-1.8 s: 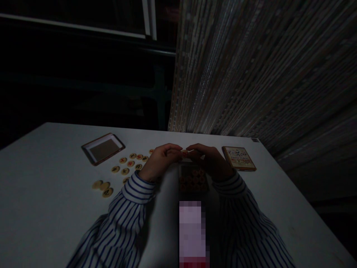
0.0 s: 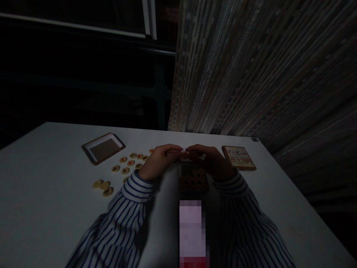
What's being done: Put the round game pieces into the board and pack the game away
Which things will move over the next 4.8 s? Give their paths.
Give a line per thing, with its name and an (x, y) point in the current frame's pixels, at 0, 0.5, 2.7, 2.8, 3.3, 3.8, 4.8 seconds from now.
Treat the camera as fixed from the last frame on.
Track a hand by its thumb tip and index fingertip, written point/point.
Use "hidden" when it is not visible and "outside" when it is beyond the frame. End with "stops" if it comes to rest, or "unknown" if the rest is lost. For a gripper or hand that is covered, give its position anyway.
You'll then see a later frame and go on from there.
left hand: (183, 154)/(183, 151) (186, 156)/(185, 152) (179, 159)/(181, 157) (178, 160)/(181, 157) (177, 163)/(180, 159) (178, 164)/(180, 160) (178, 165)/(181, 162)

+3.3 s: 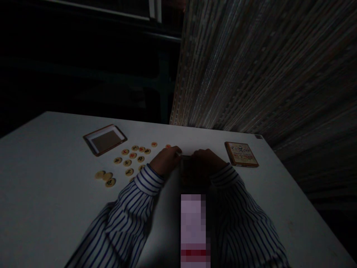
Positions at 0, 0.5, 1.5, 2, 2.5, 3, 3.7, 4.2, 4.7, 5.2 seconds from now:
left hand: (180, 157)/(183, 153) (181, 158)/(183, 154) (181, 159)/(184, 156) (181, 159)/(183, 156) (181, 159)/(182, 156) (180, 158)/(182, 155) (178, 174)/(180, 168) (177, 184)/(180, 176) stops
right hand: (192, 164)/(194, 163) (192, 165)/(194, 163) (192, 168)/(193, 166) (192, 166)/(194, 166) (195, 165)/(194, 163) (201, 155)/(196, 152) (212, 173)/(208, 164) (208, 183)/(206, 169) (205, 184)/(203, 170) (203, 184)/(199, 173)

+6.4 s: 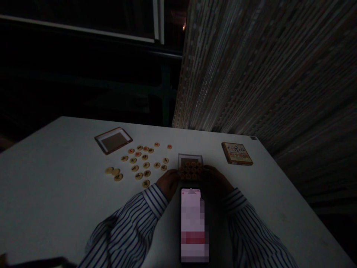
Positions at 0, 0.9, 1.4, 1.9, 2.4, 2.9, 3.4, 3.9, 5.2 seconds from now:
round wooden game piece with red character: (170, 147) hidden hidden hidden hidden hidden (174, 142) (184, 145) (186, 145)
left hand: (177, 180)/(181, 176) (173, 145)/(173, 147) (170, 145)/(171, 141) (172, 147)/(173, 146) (171, 148)/(172, 148) (172, 146)/(171, 147) (175, 142)/(175, 138) (185, 147)/(186, 141) (185, 146)/(184, 142)
right hand: (202, 179)/(199, 171) (206, 155)/(204, 153) (203, 149)/(201, 149) (193, 144)/(191, 142) (192, 146)/(191, 144) stops

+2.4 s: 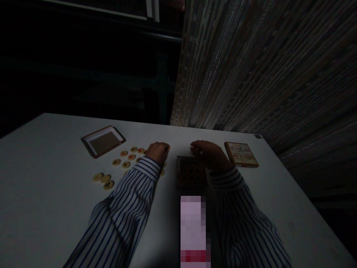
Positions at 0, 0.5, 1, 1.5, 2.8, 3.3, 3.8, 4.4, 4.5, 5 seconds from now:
round wooden game piece with red character: hidden hidden (172, 143) (184, 149) stops
left hand: (169, 149)/(170, 149) (170, 147)/(169, 147) (173, 145)/(174, 139) (185, 152)/(186, 144) (185, 150)/(184, 145) (184, 152)/(186, 147) (187, 155)/(187, 148) (185, 150)/(185, 144) stops

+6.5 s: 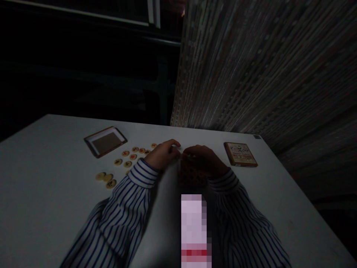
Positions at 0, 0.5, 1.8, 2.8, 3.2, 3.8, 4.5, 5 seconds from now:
left hand: (178, 153)/(180, 148) (175, 153)/(178, 150) (175, 156)/(178, 151) (175, 157)/(177, 152) (175, 157)/(178, 152) (175, 157)/(177, 152) (176, 157)/(178, 153) (177, 160)/(182, 156)
right hand: (185, 157)/(185, 156) (184, 163)/(187, 163) (184, 166)/(186, 166) (184, 166)/(187, 167) (185, 166)/(186, 166) (185, 166)/(187, 166) (199, 159)/(196, 154) (204, 158)/(203, 159)

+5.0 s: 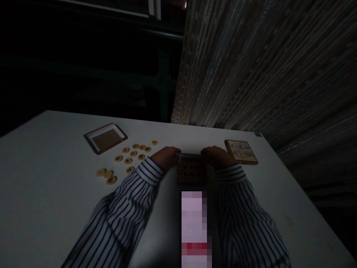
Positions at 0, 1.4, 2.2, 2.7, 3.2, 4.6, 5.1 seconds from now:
left hand: (177, 157)/(183, 154) (179, 158)/(186, 157) (178, 158)/(185, 155) (175, 152)/(180, 146) (153, 145)/(156, 140) (121, 154)/(126, 149) (120, 154)/(126, 149)
right hand: (205, 156)/(204, 156) (205, 155)/(204, 154) (205, 155)/(205, 154) (204, 151)/(205, 153) (202, 149)/(203, 152) (134, 156)/(134, 151) (133, 156)/(134, 151)

